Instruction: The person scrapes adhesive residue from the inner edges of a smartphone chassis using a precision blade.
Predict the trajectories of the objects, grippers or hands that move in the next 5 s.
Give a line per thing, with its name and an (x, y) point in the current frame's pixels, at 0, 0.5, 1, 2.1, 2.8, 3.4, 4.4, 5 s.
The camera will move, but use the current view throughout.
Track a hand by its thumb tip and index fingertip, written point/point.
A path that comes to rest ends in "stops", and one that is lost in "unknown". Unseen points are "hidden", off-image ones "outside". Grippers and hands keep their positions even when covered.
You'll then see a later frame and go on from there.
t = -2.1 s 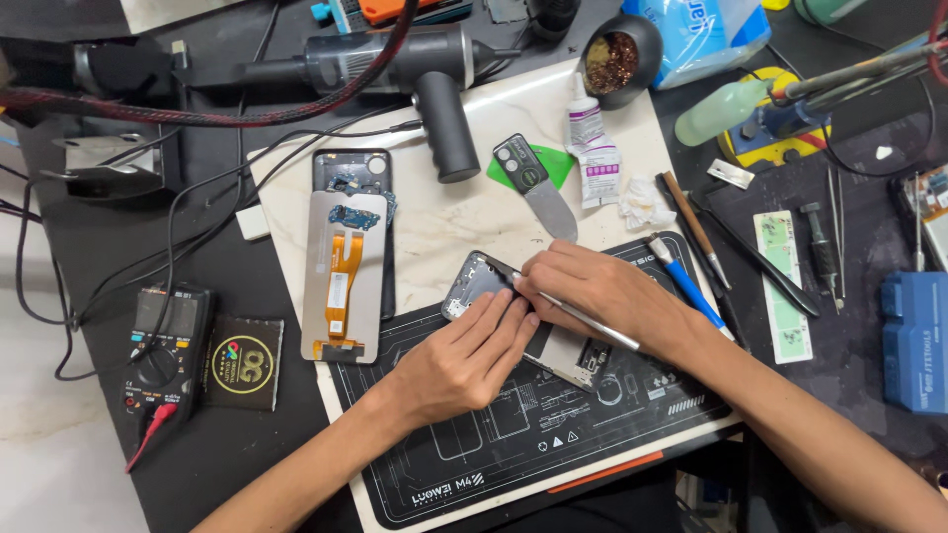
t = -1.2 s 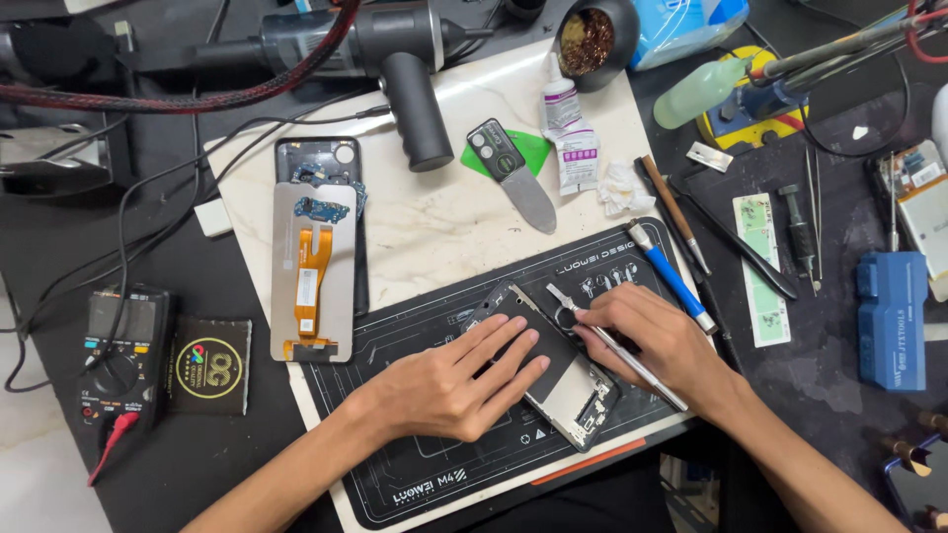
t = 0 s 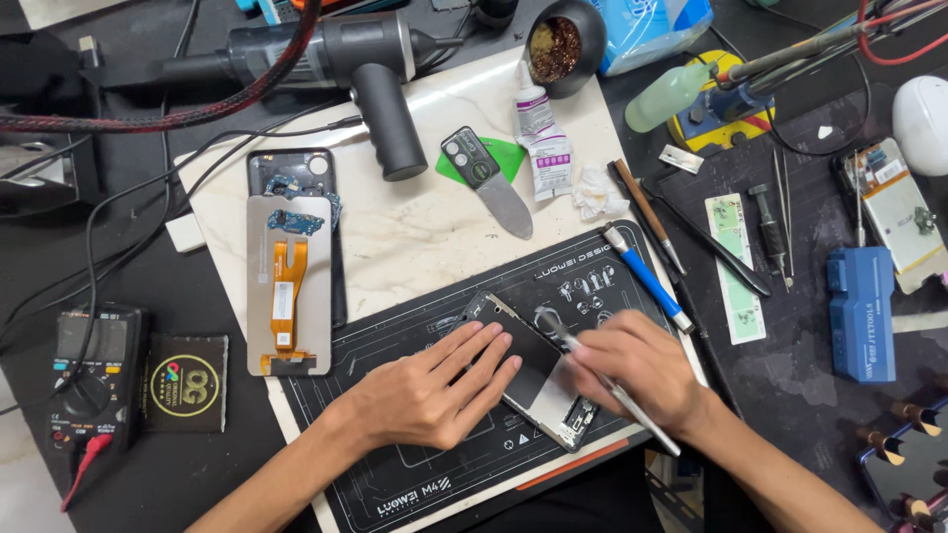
silver precision blade knife: (610, 385) (570, 365) (569, 365) (566, 348) (579, 338) (571, 371) (562, 354) (594, 342)
left hand: (483, 385)/(510, 353) (485, 382)/(509, 353) (484, 382)/(509, 355) (480, 380)/(508, 353) (482, 381)/(499, 354) stops
right hand: (567, 363)/(580, 349) (539, 359)/(547, 344) (541, 359)/(550, 343) (525, 339)/(531, 322) (540, 333)/(542, 313) (538, 359)/(546, 341) (531, 349)/(535, 329) (555, 336)/(547, 312)

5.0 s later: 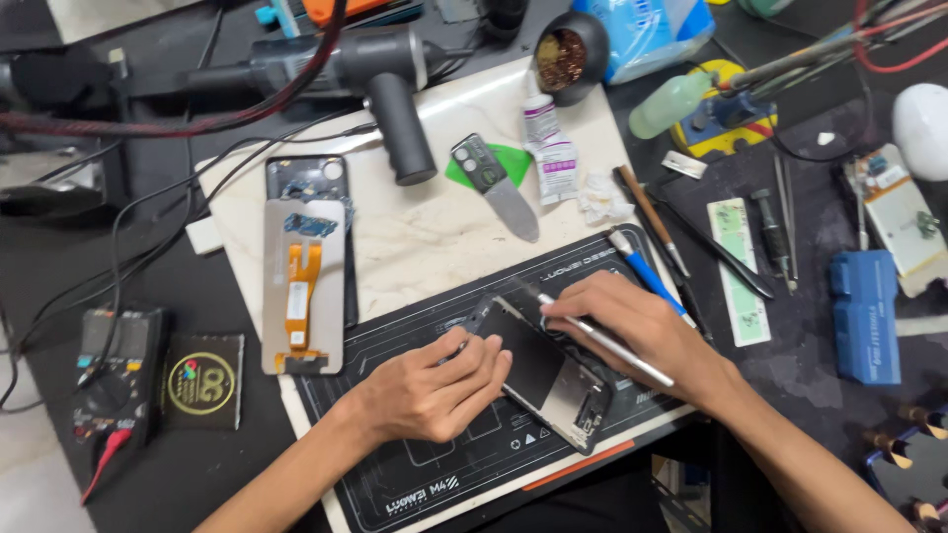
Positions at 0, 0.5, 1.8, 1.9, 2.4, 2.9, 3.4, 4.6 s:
smartphone chassis: (538, 372) (537, 361) (375, 331) (366, 329) (323, 305) (327, 299) (331, 300) (337, 307)
silver precision blade knife: (600, 338) (611, 300) (625, 291) stops
black cleaning brush: (714, 244) (714, 244) (598, 335) (599, 298) (506, 386) (521, 301) (447, 396) (593, 378)
left hand: (486, 372)/(502, 349) (492, 376)/(527, 349) (325, 330)/(344, 329) (314, 329)/(332, 327) (269, 315)/(281, 306) (274, 308)/(282, 301) (281, 311)/(283, 300) (288, 309)/(306, 304)
right hand: (562, 334)/(554, 310) (636, 328)/(658, 310) (615, 357)/(557, 332) (616, 350)/(558, 322) (560, 376)/(494, 356) (543, 359)/(470, 329) (495, 391)/(421, 372) (643, 384)/(578, 357)

